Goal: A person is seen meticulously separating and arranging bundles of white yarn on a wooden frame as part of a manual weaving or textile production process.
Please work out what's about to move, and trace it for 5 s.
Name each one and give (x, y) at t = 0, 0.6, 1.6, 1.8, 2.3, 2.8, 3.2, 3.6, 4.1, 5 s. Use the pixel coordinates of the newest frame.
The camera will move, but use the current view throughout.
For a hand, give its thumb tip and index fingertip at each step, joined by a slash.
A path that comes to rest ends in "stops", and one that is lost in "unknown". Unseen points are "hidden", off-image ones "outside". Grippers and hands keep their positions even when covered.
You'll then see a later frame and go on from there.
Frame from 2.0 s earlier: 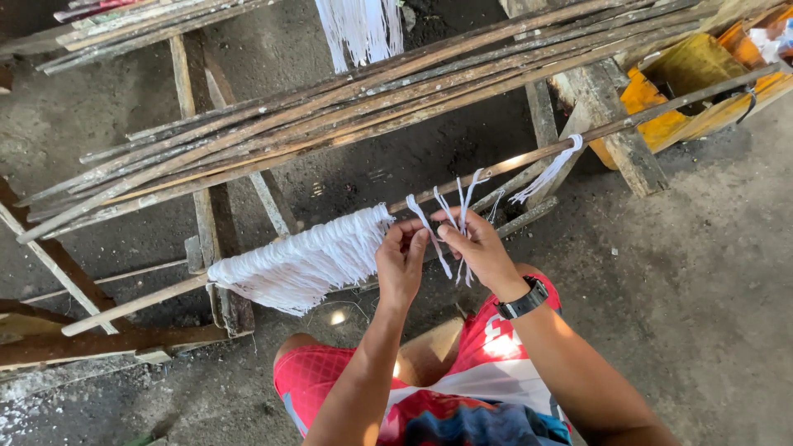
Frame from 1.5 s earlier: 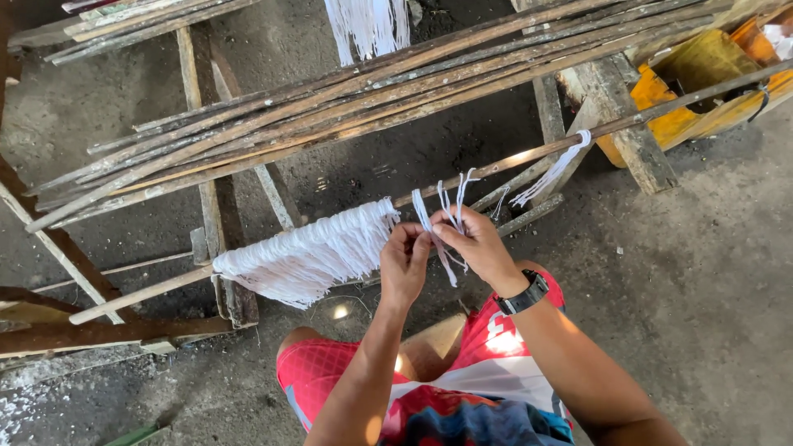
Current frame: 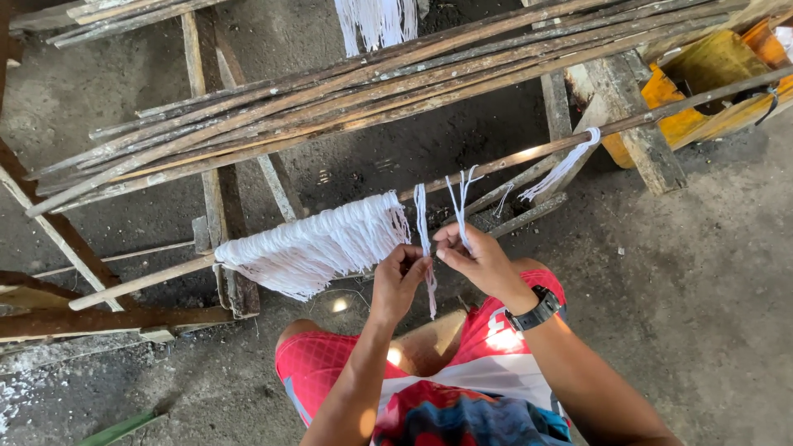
small tuft of white yarn strands: (426, 245) (434, 244) (434, 237) (434, 230) (433, 240) (430, 240) (430, 234) (436, 239) (424, 217) (434, 228)
left hand: (428, 259)/(428, 260) (431, 261)/(430, 262) (433, 257)/(439, 252) (410, 244)/(424, 248) (450, 271)/(444, 266) (439, 262)/(438, 272) (445, 300)/(443, 294) (440, 267)/(440, 269) (385, 256)/(399, 260) (436, 257)/(434, 253)
right hand: (438, 253)/(437, 241) (433, 254)/(435, 246) (435, 252)/(438, 245) (446, 256)/(450, 250) (445, 254)/(445, 247) (439, 255)/(439, 247) (439, 251)/(431, 247) (445, 254)/(436, 252) (458, 247)/(457, 246) (448, 247)/(443, 244)

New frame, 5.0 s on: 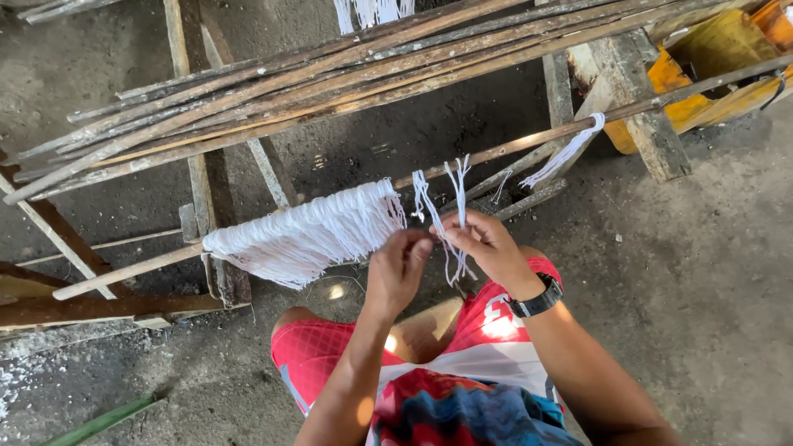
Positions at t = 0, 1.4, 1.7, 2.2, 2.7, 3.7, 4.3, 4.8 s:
thin bunch of white yarn strands: (461, 211) (485, 204) (491, 209) (494, 210) (497, 209) (499, 211) (498, 207) (584, 154)
small tuft of white yarn strands: (432, 216) (405, 203) (407, 214) (408, 215) (409, 216) (408, 203) stops
left hand: (434, 246)/(432, 241) (414, 211)/(418, 211) (420, 220)/(423, 216) (423, 225)/(426, 222) (425, 228)/(428, 225) (416, 244)/(409, 227) (411, 243)/(410, 238) (383, 252)/(385, 245)
right hand: (446, 235)/(442, 232) (478, 189)/(479, 183) (495, 202)/(494, 197) (490, 203)/(496, 201) (504, 203)/(505, 204) (509, 211)/(503, 211) (496, 218)/(504, 212) (577, 175)/(598, 171)

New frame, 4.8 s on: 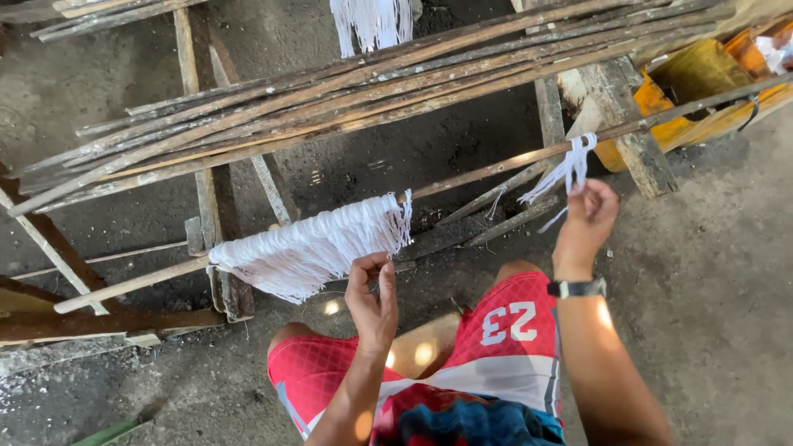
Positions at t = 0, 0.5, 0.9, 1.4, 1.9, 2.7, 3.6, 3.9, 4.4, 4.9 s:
loose white yarn strands: hidden (404, 221) (419, 242) (441, 240) (434, 233) (438, 223) (433, 220) (435, 222) (426, 221) (442, 230)
left hand: (384, 265)/(386, 258) (386, 255)/(389, 244) (394, 247)/(389, 237) (407, 231)/(408, 232) (398, 235)/(403, 235) (406, 240)/(407, 239) (410, 252)/(421, 263) (406, 255)/(419, 262) (413, 279)/(407, 292) (394, 267)/(399, 263)
right hand: (569, 191)/(589, 187) (396, 228)/(400, 209) (416, 226)/(409, 226) (436, 216)/(421, 216) (439, 227)/(433, 223) (412, 232)/(411, 224) (408, 228)/(408, 225) (413, 228)/(411, 228) (394, 237)/(398, 238) (422, 241)/(410, 235)

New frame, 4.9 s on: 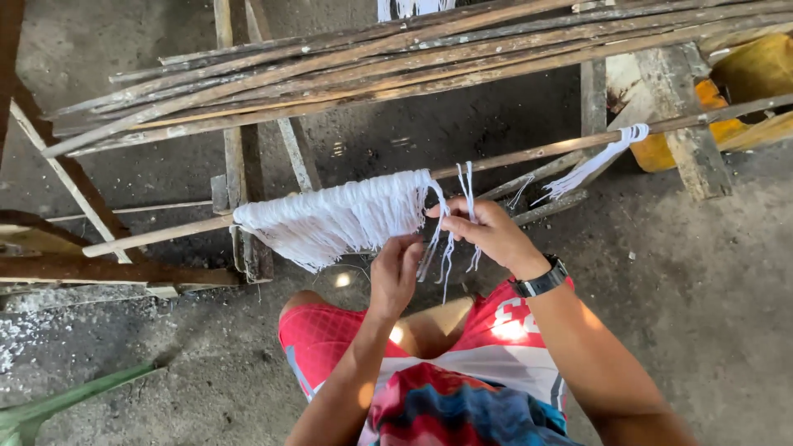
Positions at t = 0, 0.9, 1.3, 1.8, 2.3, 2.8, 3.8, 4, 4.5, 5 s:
loose white yarn strands: (471, 213) (467, 217) (472, 216) (471, 217) (462, 214) (467, 218) (464, 216) (460, 221) (455, 205) (458, 198)
left hand: (417, 246)/(421, 243) (441, 247)/(432, 241) (441, 245)/(444, 252) (434, 245)/(438, 246) (428, 245)/(430, 246) (421, 259)/(435, 265) (437, 253)/(441, 243) (439, 228)/(443, 216) (415, 214)/(423, 216) (405, 222)/(417, 222)
right hand: (449, 222)/(437, 215) (439, 231)/(439, 227) (442, 224)/(443, 227) (444, 235)/(443, 230) (440, 247)/(438, 241) (444, 244)/(441, 239) (449, 236)/(442, 236) (443, 246)/(441, 245) (444, 194)/(440, 191) (428, 198)/(433, 193)

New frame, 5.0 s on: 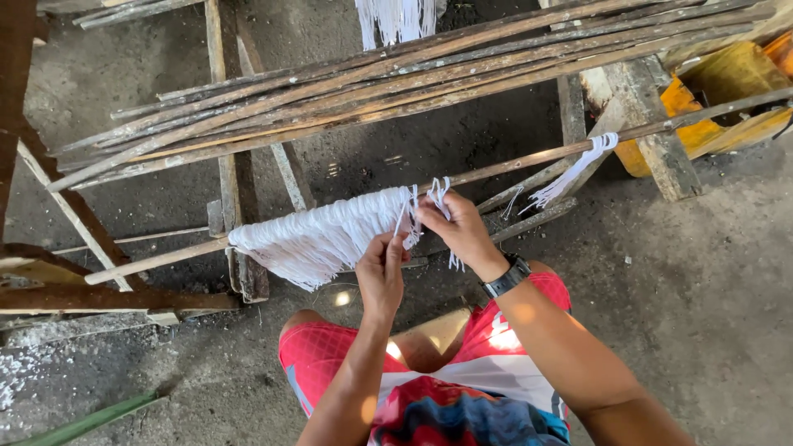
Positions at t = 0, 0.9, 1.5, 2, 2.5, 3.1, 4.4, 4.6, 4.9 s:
loose white yarn strands: (444, 211) (459, 223) (468, 217) (457, 210) (466, 222) (462, 227) stops
left hand: (394, 236)/(406, 236) (440, 248)/(427, 244) (388, 236)/(398, 240) (439, 220)/(439, 215) (425, 226)/(432, 223) (451, 224)/(453, 227) (426, 232)/(430, 225) (405, 238)/(399, 224) (447, 234)/(442, 222)
right hand: (415, 212)/(419, 207) (439, 229)/(441, 223) (453, 223)/(454, 218) (441, 234)/(444, 229) (467, 215)/(457, 213) (463, 226)/(459, 218) (468, 228)/(462, 221) (472, 226)/(471, 221) (470, 232)/(469, 225)

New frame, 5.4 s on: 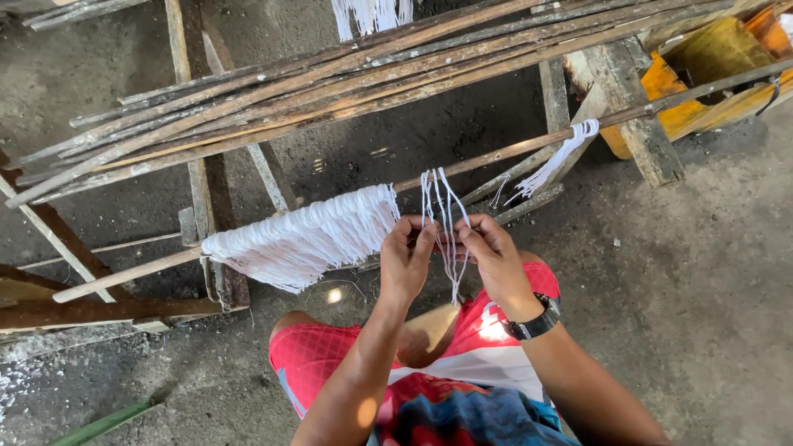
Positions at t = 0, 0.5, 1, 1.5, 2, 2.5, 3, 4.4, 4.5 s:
loose white yarn strands: (446, 228) (444, 217) (545, 185) (488, 177) hidden hidden hidden hidden hidden
long thin wooden stick: hidden hidden hidden (345, 106) (338, 105) (460, 176) (476, 213) (465, 237) (463, 238)
left hand: (430, 228)/(437, 228) (422, 223)/(421, 197) (529, 203)/(524, 181) (374, 123)/(361, 108) (355, 117)/(343, 109) (297, 322)/(302, 293) (350, 347)/(349, 339) (332, 343)/(330, 339) (340, 342)/(338, 338)
right hand: (462, 230)/(457, 226) (475, 231)/(467, 218) (618, 149)/(604, 144) (561, 133)/(588, 125) (573, 135)/(570, 127) (597, 132)/(603, 131) (615, 110)/(615, 119) (616, 118)/(614, 122) (611, 122)/(608, 127)

